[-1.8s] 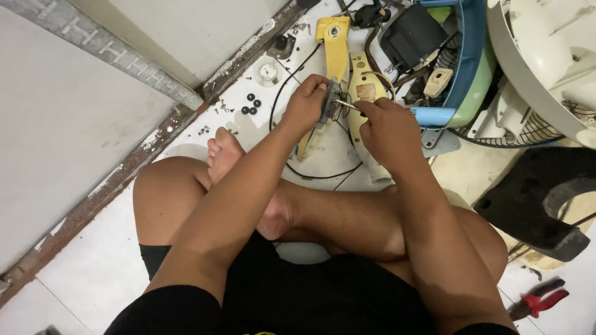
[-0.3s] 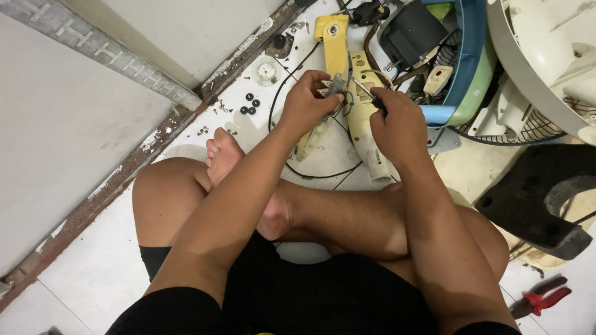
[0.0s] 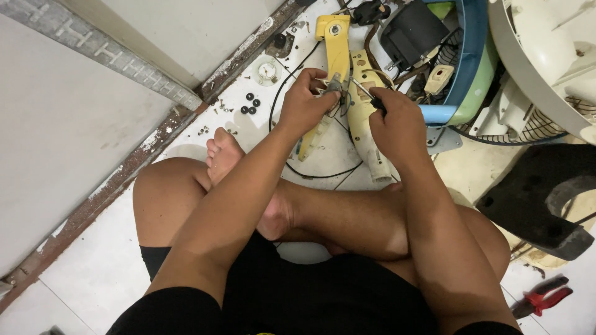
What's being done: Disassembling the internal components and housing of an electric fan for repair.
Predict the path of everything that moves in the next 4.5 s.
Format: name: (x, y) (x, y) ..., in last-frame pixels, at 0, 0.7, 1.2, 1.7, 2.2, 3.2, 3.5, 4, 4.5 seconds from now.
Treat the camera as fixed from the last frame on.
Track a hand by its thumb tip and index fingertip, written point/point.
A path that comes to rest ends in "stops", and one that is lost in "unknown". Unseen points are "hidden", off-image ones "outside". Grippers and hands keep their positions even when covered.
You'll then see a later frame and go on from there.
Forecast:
grey push-button fan switch assembly: (332, 88) (339, 88) (341, 92) (347, 97) stops
black-handled screwdriver: (373, 98) (373, 98) (367, 98) (367, 87) (368, 88) (368, 88) (368, 89) (375, 88) (375, 87)
left hand: (341, 96)/(327, 78) (341, 101)/(323, 79) (344, 108)/(332, 82) (344, 112)/(336, 82) (340, 112)/(334, 77) (329, 115)/(336, 72) (331, 116)/(328, 78) (334, 115)/(328, 82) (328, 117)/(329, 85)
right hand: (380, 112)/(373, 90) (380, 110)/(372, 89) (373, 110)/(366, 90) (363, 97)/(366, 85) (363, 97)/(367, 86) (363, 97)/(367, 87) (362, 96)/(366, 86) (369, 94)/(374, 85) (367, 95)/(373, 86)

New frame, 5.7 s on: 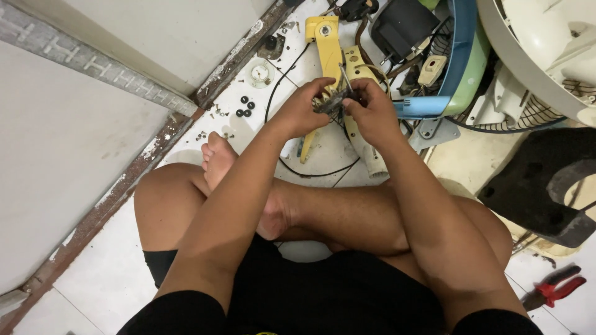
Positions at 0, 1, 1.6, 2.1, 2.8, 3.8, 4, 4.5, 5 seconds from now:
grey push-button fan switch assembly: (332, 102) (325, 90) (326, 91) (326, 91) (325, 91) (323, 84) stops
black-handled screwdriver: (352, 92) (352, 94) (356, 98) (356, 98) (355, 105) (361, 100) (356, 104) stops
left hand: (322, 120)/(332, 81) (320, 100)/(320, 73) (321, 101)/(318, 74) (321, 102)/(319, 75) (324, 104)/(319, 75) (319, 99)/(315, 71) (319, 96)/(315, 71) (324, 101)/(319, 72) (326, 101)/(319, 73)
right hand: (346, 100)/(350, 87) (353, 100)/(349, 84) (355, 103)/(354, 90) (355, 105)/(355, 93) (355, 110)/(354, 99) (362, 108)/(362, 99) (358, 110)/(355, 98) stops

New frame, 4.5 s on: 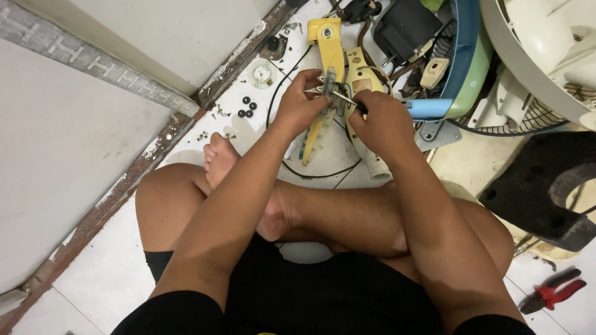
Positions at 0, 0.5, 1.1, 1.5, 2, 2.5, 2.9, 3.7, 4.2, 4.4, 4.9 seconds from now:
left hand: (326, 101)/(321, 72) (328, 101)/(321, 73) (332, 102)/(325, 74) (330, 103)/(326, 75) (331, 104)/(327, 75) (330, 103)/(328, 73) (327, 99)/(318, 64) (324, 98)/(306, 62) (324, 101)/(312, 63) (324, 101)/(314, 65) (323, 95)/(309, 65)

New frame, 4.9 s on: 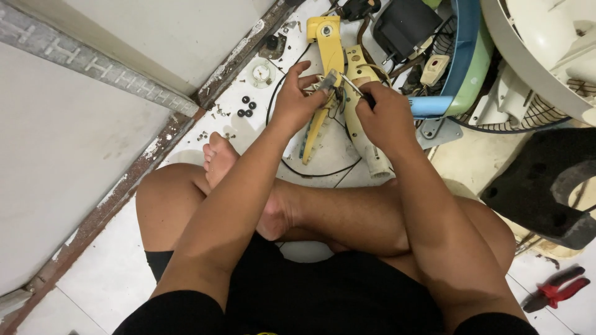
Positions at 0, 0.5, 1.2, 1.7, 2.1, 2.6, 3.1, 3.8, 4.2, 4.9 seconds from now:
grey push-button fan switch assembly: (326, 85) (333, 95) (348, 100) (337, 105) (341, 111) stops
black-handled screwdriver: (363, 95) (367, 91) (378, 88) (370, 91) (367, 95) (366, 96) stops
left hand: (322, 94)/(308, 64) (335, 108)/(323, 68) (341, 102)/(329, 100) (322, 84)/(325, 99) (329, 94)/(324, 98) (328, 91)/(324, 107) (333, 101)/(321, 106) (334, 92)/(329, 111) (336, 104)/(328, 109) (330, 103)/(324, 105)
right hand: (365, 103)/(363, 92) (368, 95)/(366, 89) (369, 89)/(372, 83) (357, 97)/(363, 90) (357, 92)/(361, 95) (356, 94)/(359, 96) (351, 98)/(357, 97) (352, 94)/(356, 102) (349, 106)/(358, 104) (352, 98)/(357, 99)

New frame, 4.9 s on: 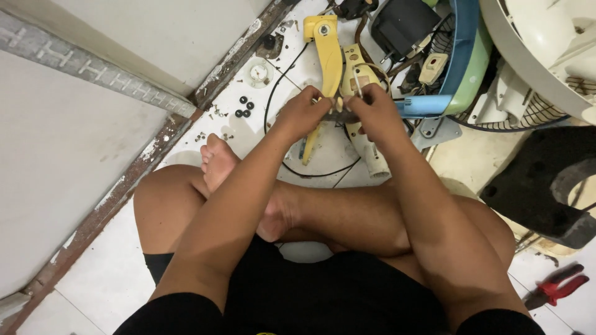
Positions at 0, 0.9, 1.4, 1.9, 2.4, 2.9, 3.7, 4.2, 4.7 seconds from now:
grey push-button fan switch assembly: (340, 113) (340, 101) (342, 100) (342, 102) (337, 93) (336, 95) (328, 87) (339, 105) (337, 109)
black-handled screwdriver: (361, 97) (373, 88) (377, 86) (377, 86) (371, 86) (365, 91) (363, 89) (361, 96) (360, 96)
left hand: (329, 102)/(323, 104) (326, 118)/(327, 84) (338, 115)/(329, 93) (336, 123)/(334, 87) (325, 102)/(323, 68) (324, 103)/(323, 68) (320, 100)/(320, 84) (327, 116)/(339, 86) (332, 121)/(338, 95)
right hand: (350, 97)/(356, 98) (362, 91)/(366, 88) (367, 91)/(370, 86) (367, 91)/(370, 87) (357, 97)/(363, 83) (351, 107)/(361, 91) (362, 98)/(360, 77) (347, 117)/(351, 90) (351, 114)/(351, 89)

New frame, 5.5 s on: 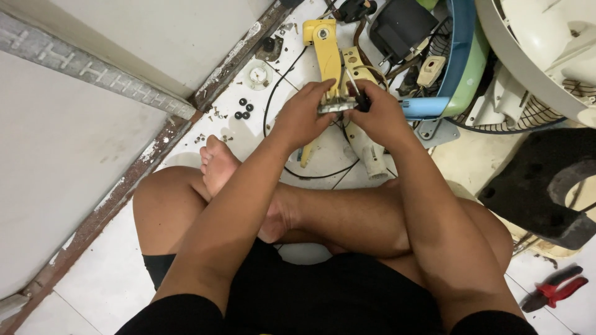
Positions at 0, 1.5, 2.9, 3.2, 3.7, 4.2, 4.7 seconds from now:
grey push-button fan switch assembly: (337, 104) (325, 91) (314, 101) (312, 104) (310, 102) (319, 99) (321, 101)
black-handled screwdriver: (359, 94) (368, 89) (369, 96) (361, 114) (358, 111) (348, 115) (350, 112)
left hand: (332, 117)/(333, 83) (327, 100)/(310, 85) (315, 103)/(301, 96) (312, 106)/(300, 98) (307, 102)/(299, 95) (320, 106)/(310, 93) (322, 112)/(312, 95)
right hand: (347, 113)/(350, 87) (360, 98)/(363, 89) (368, 111)/(370, 89) (361, 127)/(358, 111) (356, 121)/(353, 109) stops

